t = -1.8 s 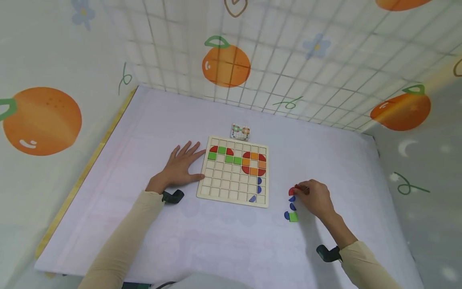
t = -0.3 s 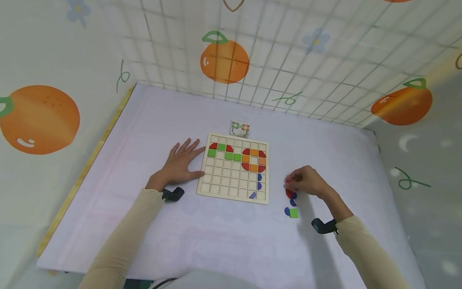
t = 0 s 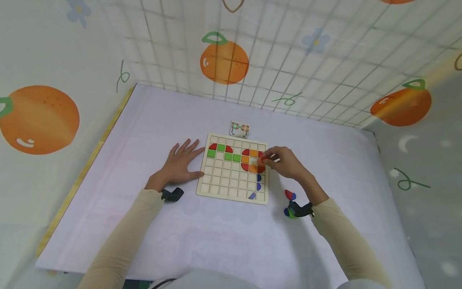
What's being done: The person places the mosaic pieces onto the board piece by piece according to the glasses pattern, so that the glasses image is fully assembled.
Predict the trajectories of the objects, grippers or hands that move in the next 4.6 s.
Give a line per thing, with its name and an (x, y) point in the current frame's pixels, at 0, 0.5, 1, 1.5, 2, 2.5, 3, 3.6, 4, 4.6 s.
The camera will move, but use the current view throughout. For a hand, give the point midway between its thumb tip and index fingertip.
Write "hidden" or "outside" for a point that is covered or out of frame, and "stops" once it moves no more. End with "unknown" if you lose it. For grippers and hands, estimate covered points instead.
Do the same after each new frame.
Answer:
red quarter-circle mosaic piece: (264, 160) (212, 160) stops
green square mosaic piece: (292, 214) (292, 214) (292, 214) (292, 214) (292, 214) (292, 214) (292, 214) (292, 214) (298, 206) (274, 165)
right hand: (260, 161) (211, 159) (207, 164) (207, 163) (206, 162) (208, 162) (246, 174) (288, 208) (295, 207) (268, 168)

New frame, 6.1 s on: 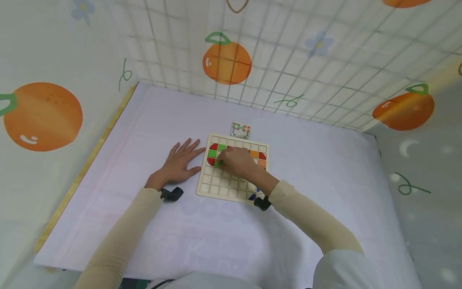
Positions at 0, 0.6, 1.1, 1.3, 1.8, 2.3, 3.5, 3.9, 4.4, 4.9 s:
red quarter-circle mosaic piece: hidden hidden (288, 193) (288, 193) (287, 188) (259, 164) (227, 165) stops
right hand: (217, 166) (259, 178) (288, 197) (286, 196) (281, 190) (256, 166) (225, 166) (227, 165) (265, 183) (288, 203)

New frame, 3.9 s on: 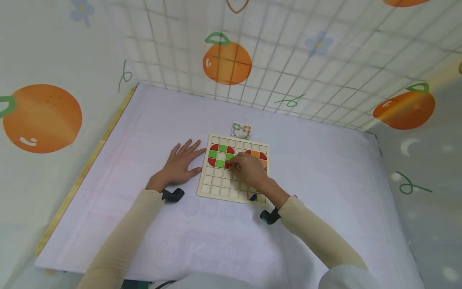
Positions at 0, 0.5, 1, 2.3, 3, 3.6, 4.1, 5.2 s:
blue semicircle mosaic piece: hidden hidden (294, 203) (235, 171) (212, 173) stops
right hand: (228, 166) (266, 183) (290, 204) (229, 174) (208, 171) (206, 172) (206, 174) (261, 188)

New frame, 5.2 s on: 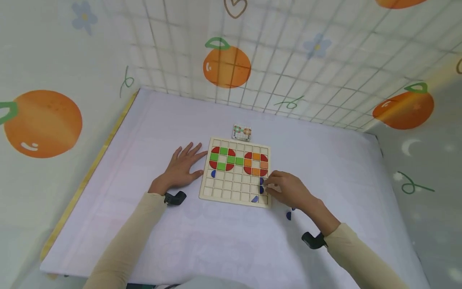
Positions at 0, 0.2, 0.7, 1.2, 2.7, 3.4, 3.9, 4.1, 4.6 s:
blue semicircle mosaic piece: (293, 209) (293, 209) (293, 204) (283, 184) (239, 197) (223, 186) (211, 184) stops
right hand: (262, 189) (278, 199) (288, 204) (277, 184) (237, 199) (219, 188) (206, 184) stops

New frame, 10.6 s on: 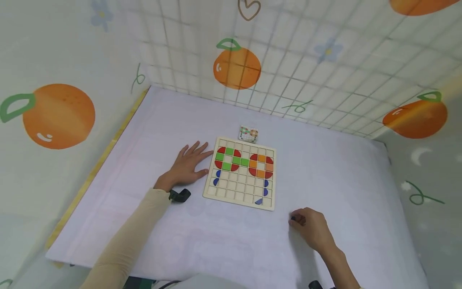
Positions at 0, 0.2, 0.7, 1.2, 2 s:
blue semicircle mosaic piece: (293, 218) (290, 219) (264, 197) (221, 190) (220, 191)
right hand: (288, 219) (287, 220) (261, 199) (220, 191) (217, 192)

